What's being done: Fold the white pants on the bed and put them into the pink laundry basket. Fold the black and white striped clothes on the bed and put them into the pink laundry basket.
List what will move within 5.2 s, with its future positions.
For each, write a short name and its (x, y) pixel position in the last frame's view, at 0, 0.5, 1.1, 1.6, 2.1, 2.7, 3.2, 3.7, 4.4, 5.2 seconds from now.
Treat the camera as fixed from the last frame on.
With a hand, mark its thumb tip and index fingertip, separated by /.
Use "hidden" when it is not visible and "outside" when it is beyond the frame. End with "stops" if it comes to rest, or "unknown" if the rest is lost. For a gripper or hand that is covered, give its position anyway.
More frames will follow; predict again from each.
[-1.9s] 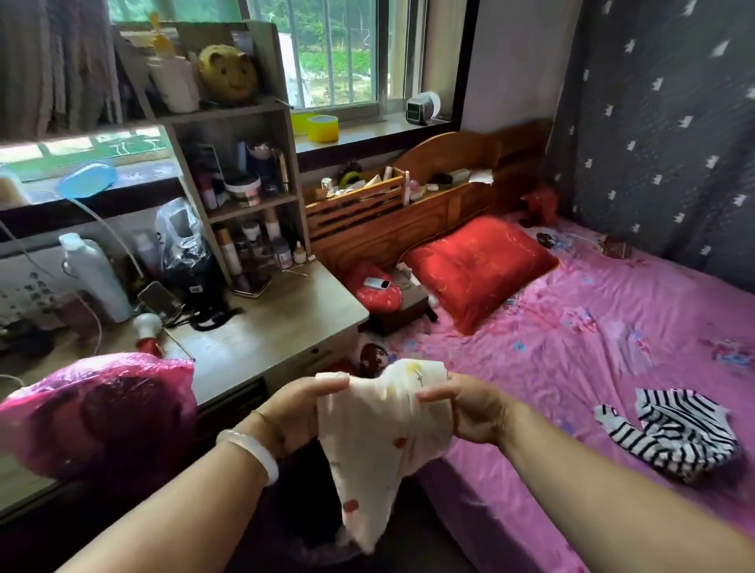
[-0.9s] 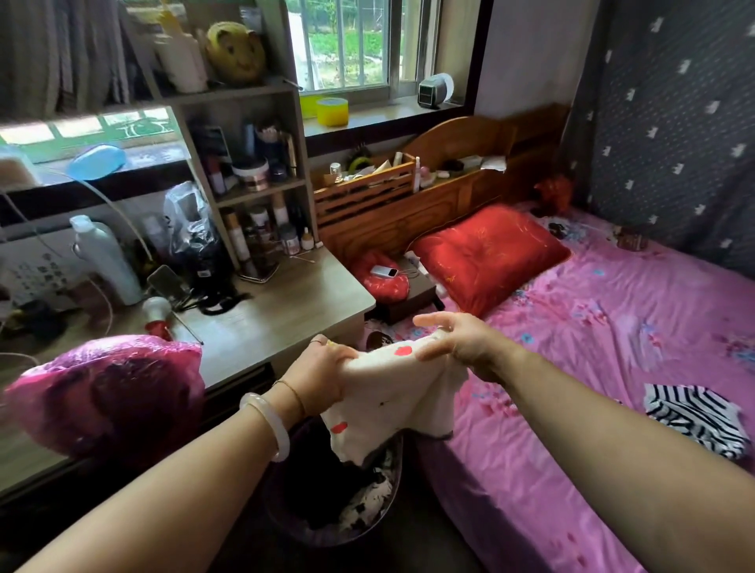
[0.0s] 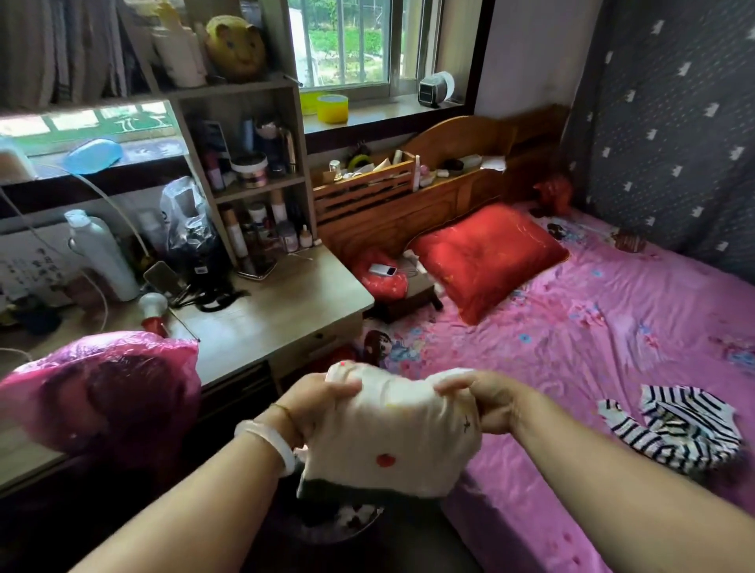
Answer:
white pants with red print and green cuffs: (392, 435) (392, 410) (353, 376) (333, 436) (336, 484) stops
black and white striped shirt: (677, 428) (677, 428) (677, 428) (677, 428) (677, 428) (677, 428) (677, 376) (670, 365) (534, 319) (330, 335)
left hand: (366, 385)/(360, 390) (346, 391)/(330, 343) (284, 345)/(277, 347) (272, 390)/(258, 400) (313, 387)/(294, 376) (463, 353)/(458, 336) (567, 380)/(573, 363) (561, 382)/(566, 364) (506, 327)/(505, 322) (343, 320)/(346, 318)
right hand: (430, 387)/(420, 391) (423, 384)/(439, 329) (384, 325)/(384, 317) (353, 357)/(364, 361) (398, 386)/(404, 368) (538, 394)/(539, 389) (636, 441)/(637, 439) (616, 411)/(627, 410) (522, 312)/(527, 297) (366, 281)/(348, 282)

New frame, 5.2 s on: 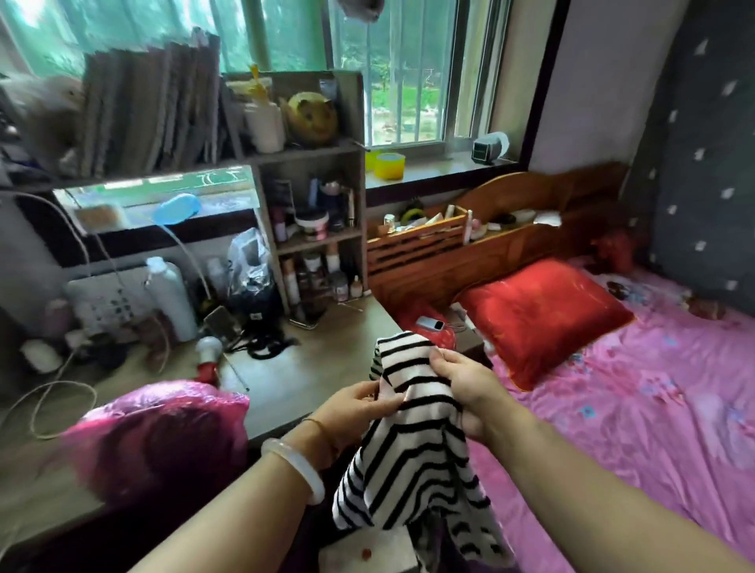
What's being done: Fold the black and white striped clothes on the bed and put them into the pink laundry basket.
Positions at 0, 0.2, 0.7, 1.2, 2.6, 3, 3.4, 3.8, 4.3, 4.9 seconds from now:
black and white striped shirt: (415, 447) (410, 438) (417, 433) (421, 474) (448, 449) (446, 451) (453, 488) (448, 486) (425, 492) (440, 437)
left hand: (408, 401)/(408, 396) (408, 428)/(390, 409) (382, 380)/(385, 367) (420, 351)/(436, 347) (466, 329)/(473, 355) (421, 325)/(428, 340) (376, 380)/(382, 401) (443, 403)/(452, 420) (434, 434)/(465, 391) (373, 333)/(393, 333)
right hand: (430, 355)/(411, 356) (437, 363)/(414, 355) (469, 372)/(452, 376) (416, 418)/(421, 387) (479, 501)/(477, 493) (507, 433)/(490, 436) (530, 429)/(526, 422) (462, 421)/(455, 422) (473, 437)/(475, 399) (475, 420)/(442, 398)

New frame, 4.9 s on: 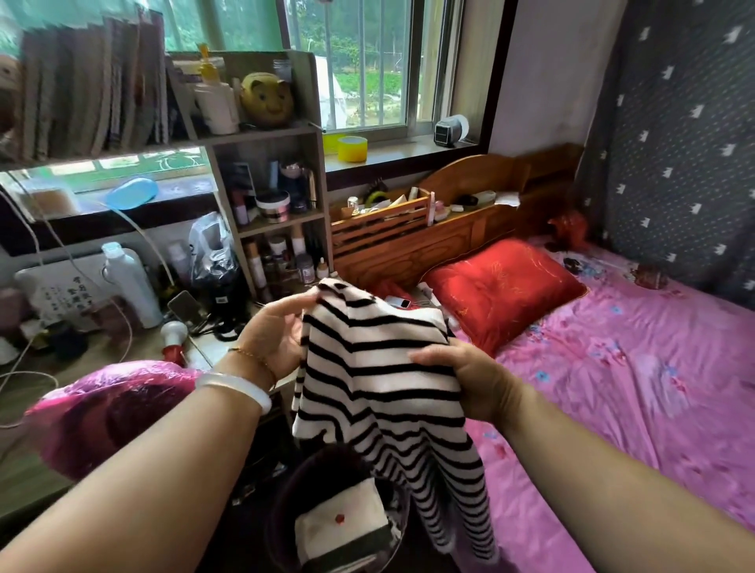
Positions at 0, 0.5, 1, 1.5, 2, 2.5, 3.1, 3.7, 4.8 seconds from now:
black and white striped shirt: (387, 390) (412, 396) (417, 444) (409, 432) (389, 382) (393, 422) (348, 448) (340, 479) (350, 486)
left hand: (320, 298)/(340, 298) (337, 375)/(394, 411) (382, 387)/(385, 398) (359, 414)/(370, 361) (346, 345)/(359, 353) (350, 407)/(357, 399) (315, 452)/(305, 410) (314, 477)/(289, 458) (337, 499)/(339, 466)
right hand: (407, 365)/(383, 352) (461, 293)/(424, 300) (449, 386)/(447, 387) (458, 396)/(429, 342) (441, 321)/(434, 313) (425, 374)/(441, 355) (390, 432)/(370, 394) (370, 472)/(362, 443) (373, 489)/(362, 473)

